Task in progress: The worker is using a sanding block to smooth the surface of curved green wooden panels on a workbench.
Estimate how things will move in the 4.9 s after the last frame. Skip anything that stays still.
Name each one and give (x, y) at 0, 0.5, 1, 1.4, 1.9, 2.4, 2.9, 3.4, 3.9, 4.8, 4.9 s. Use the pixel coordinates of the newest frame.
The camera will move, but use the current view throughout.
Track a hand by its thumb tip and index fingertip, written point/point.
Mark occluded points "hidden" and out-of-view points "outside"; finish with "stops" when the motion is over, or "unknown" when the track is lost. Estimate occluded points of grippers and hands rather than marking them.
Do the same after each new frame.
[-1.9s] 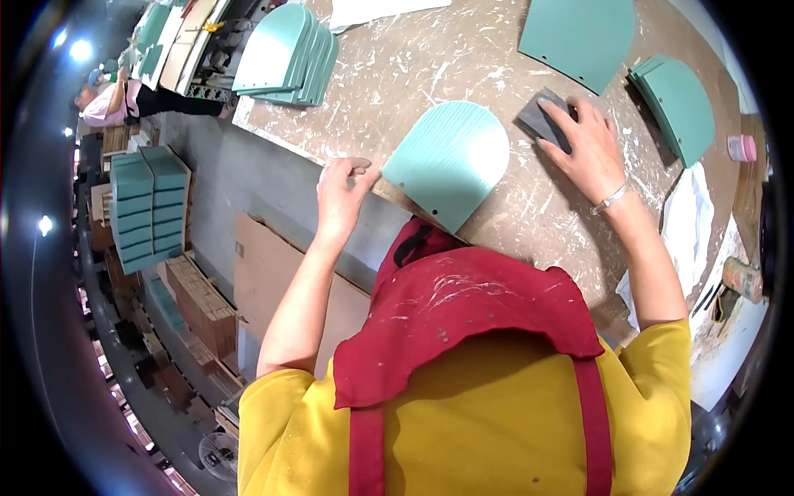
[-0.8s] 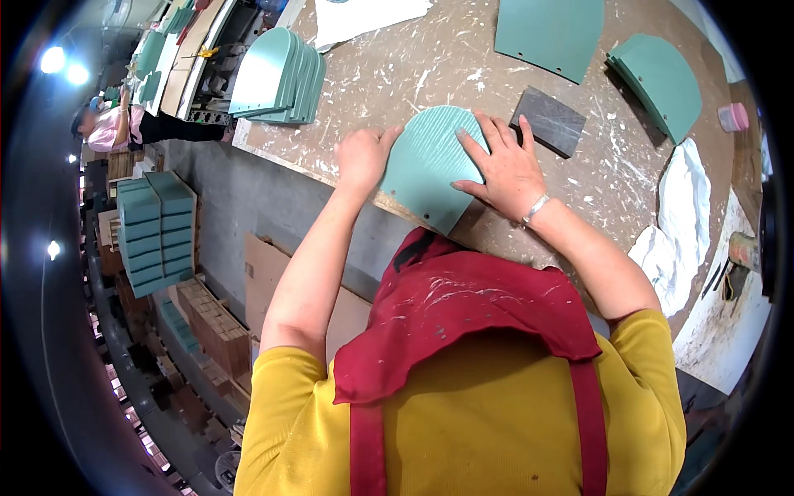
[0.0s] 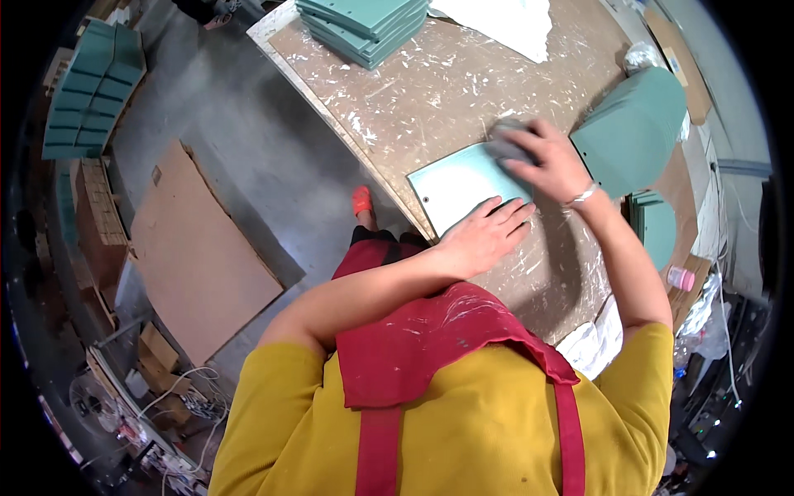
gray sanding block: (512, 144) (401, 184) (512, 127) (443, 150) (533, 126) (507, 296) (442, 252) (466, 334) (509, 355) (407, 162) (408, 201)
arched green wooden panel: (469, 188) (477, 189) (482, 193) (475, 198) (477, 189) (470, 206) (481, 208) (485, 208) (513, 208) (470, 184) (470, 187)
left hand: (506, 250)/(524, 224) (512, 249)/(527, 228) (511, 247)/(529, 230) (509, 248)/(529, 231) (509, 251)/(527, 229) (508, 198)/(532, 191) (516, 197)/(539, 195) (487, 230)/(523, 211) (482, 216)/(512, 202) (495, 178)/(525, 174) (494, 181)/(526, 175)
right hand: (506, 171)/(499, 139) (426, 207)/(398, 180) (512, 150)/(503, 118) (453, 178)/(434, 145) (532, 149)/(527, 115) (487, 312)/(516, 279) (417, 256)/(440, 221) (447, 338)/(481, 323) (502, 347)/(534, 340) (392, 188)/(414, 151) (391, 211)/(412, 174)

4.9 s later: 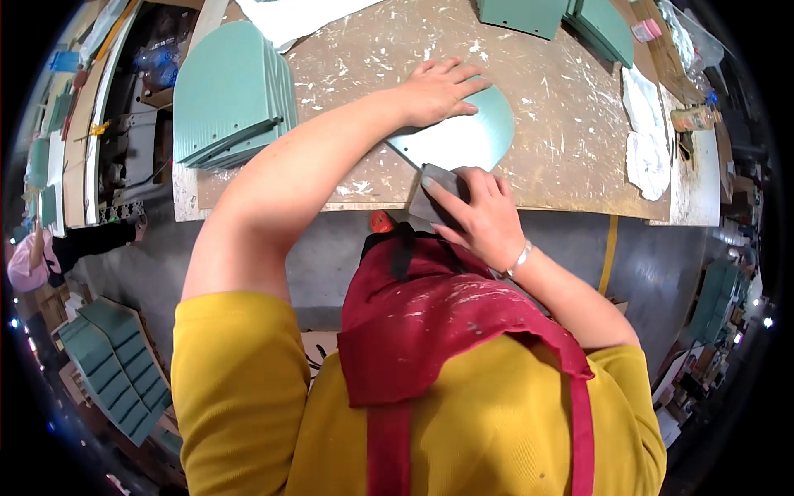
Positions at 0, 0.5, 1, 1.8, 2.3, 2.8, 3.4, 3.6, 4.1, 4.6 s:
gray sanding block: (439, 197) (404, 162) (483, 201) (492, 155) (508, 197) (473, 172) (483, 119) (477, 89) (488, 144) (514, 220)
arched green wooden panel: (457, 131) (458, 129) (459, 136) (450, 136) (436, 138) (437, 136) (431, 117) stops
left hand: (470, 111)/(485, 82) (468, 111)/(485, 83) (470, 109)/(483, 86) (480, 107)/(492, 87) (452, 100)/(458, 77) (449, 95)/(458, 74) (438, 78)/(445, 54) stops
right hand: (433, 216)/(420, 176) (414, 200)/(406, 156) (479, 234)/(490, 188) (475, 179)/(493, 142) (505, 203)/(528, 169) (458, 181)/(477, 142) (476, 122)/(494, 98) (469, 96)/(487, 77) (473, 141)/(494, 109) (499, 232)/(516, 192)

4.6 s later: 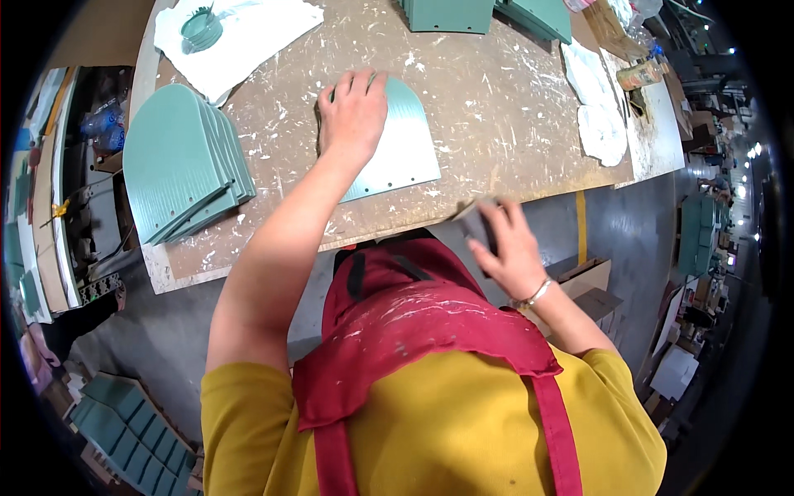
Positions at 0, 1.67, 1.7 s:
gray sanding block: (481, 224) (443, 226) (447, 228)
left hand: (376, 99)/(380, 75) (359, 108)/(366, 80) (359, 108)/(366, 80)
right hand: (469, 239)/(478, 197) (453, 242)/(435, 238) (451, 228)/(432, 221)

